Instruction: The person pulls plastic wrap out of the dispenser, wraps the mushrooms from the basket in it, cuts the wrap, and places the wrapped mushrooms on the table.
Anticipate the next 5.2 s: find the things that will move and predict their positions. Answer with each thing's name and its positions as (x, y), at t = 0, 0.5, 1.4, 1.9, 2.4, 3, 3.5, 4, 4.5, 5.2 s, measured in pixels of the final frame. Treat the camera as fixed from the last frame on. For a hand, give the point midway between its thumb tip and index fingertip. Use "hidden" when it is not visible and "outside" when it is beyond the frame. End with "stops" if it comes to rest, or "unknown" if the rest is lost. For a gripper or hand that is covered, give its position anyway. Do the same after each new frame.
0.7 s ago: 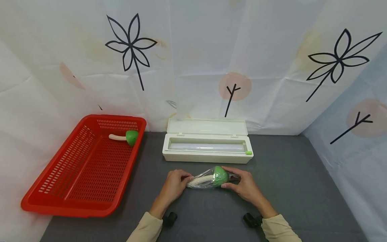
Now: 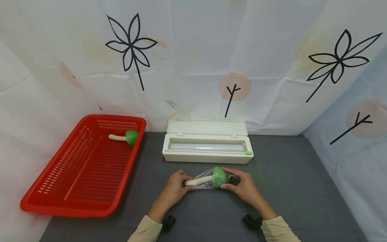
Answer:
plastic-wrapped green-capped toy mushroom: (210, 178) (210, 178) (211, 180) (211, 180) (209, 179) (208, 178) (211, 177) (221, 178) (262, 179) (287, 146)
left hand: (194, 185) (195, 185) (194, 186) (195, 185) (195, 185) (194, 188) (193, 186) (181, 187) stops
right hand: (221, 179) (233, 177) (227, 176) (227, 176) (222, 180) (218, 177) (220, 176) (231, 176) (277, 180) (304, 149)

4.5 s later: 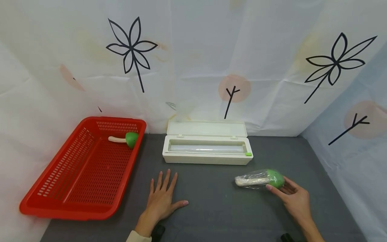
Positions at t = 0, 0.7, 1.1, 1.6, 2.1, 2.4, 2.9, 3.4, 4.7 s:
plastic-wrapped green-capped toy mushroom: (262, 179) (286, 147) (290, 149) stops
right hand: (276, 180) (302, 150) (305, 149) (303, 148) (305, 147) (298, 148) (260, 157) (246, 153) (247, 151)

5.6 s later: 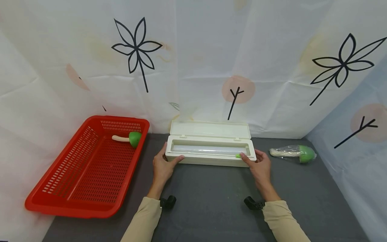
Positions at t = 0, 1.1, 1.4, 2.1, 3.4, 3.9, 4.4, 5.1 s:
green cutter slider: (239, 155) (231, 155) (231, 155) (231, 155) (219, 154) (204, 153) (188, 153) (185, 152)
left hand: (174, 150) (174, 149) (173, 150) (177, 146) (223, 154) (207, 153) (183, 150) (177, 150)

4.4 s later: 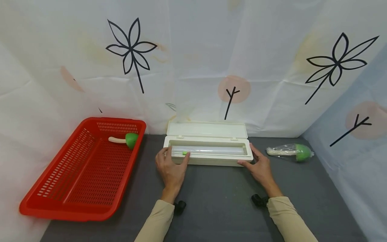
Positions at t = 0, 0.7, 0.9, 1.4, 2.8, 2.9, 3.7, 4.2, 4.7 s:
green cutter slider: (185, 153) (182, 153) (172, 152) (165, 153) hidden hidden hidden (166, 153) (166, 153)
clear plastic wrap sheet: hidden hidden hidden hidden (197, 147) (197, 148) (206, 148) (207, 144) (209, 134)
left hand: (180, 150) (174, 151) (169, 151) (165, 150) (178, 144) (178, 144) (175, 146) (173, 138) (173, 123)
right hand: (245, 153) (245, 153) (245, 153) (245, 153) (210, 147) (211, 146) (236, 147) (240, 139) (249, 126)

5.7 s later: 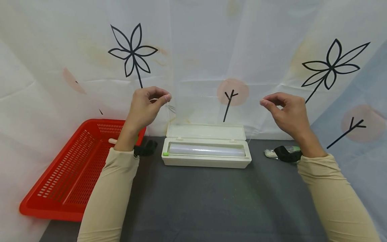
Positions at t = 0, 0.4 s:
left hand: (168, 96) (166, 87)
right hand: (263, 101) (268, 94)

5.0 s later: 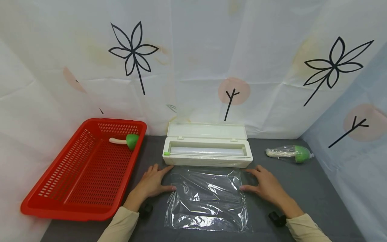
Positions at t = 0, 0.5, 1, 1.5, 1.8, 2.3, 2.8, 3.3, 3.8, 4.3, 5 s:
green-capped toy mushroom: (126, 142) (126, 142) (126, 142) (126, 142) (126, 142) (126, 142) (126, 142) (126, 142) (126, 142) (128, 141) (120, 128)
left hand: (173, 179) (172, 180) (171, 180) (171, 180) (171, 180) (171, 179) (169, 169) (125, 136) (121, 140) (125, 142) (118, 129)
right hand: (242, 180) (250, 165) (240, 177) (237, 192) (237, 194) (238, 201) stops

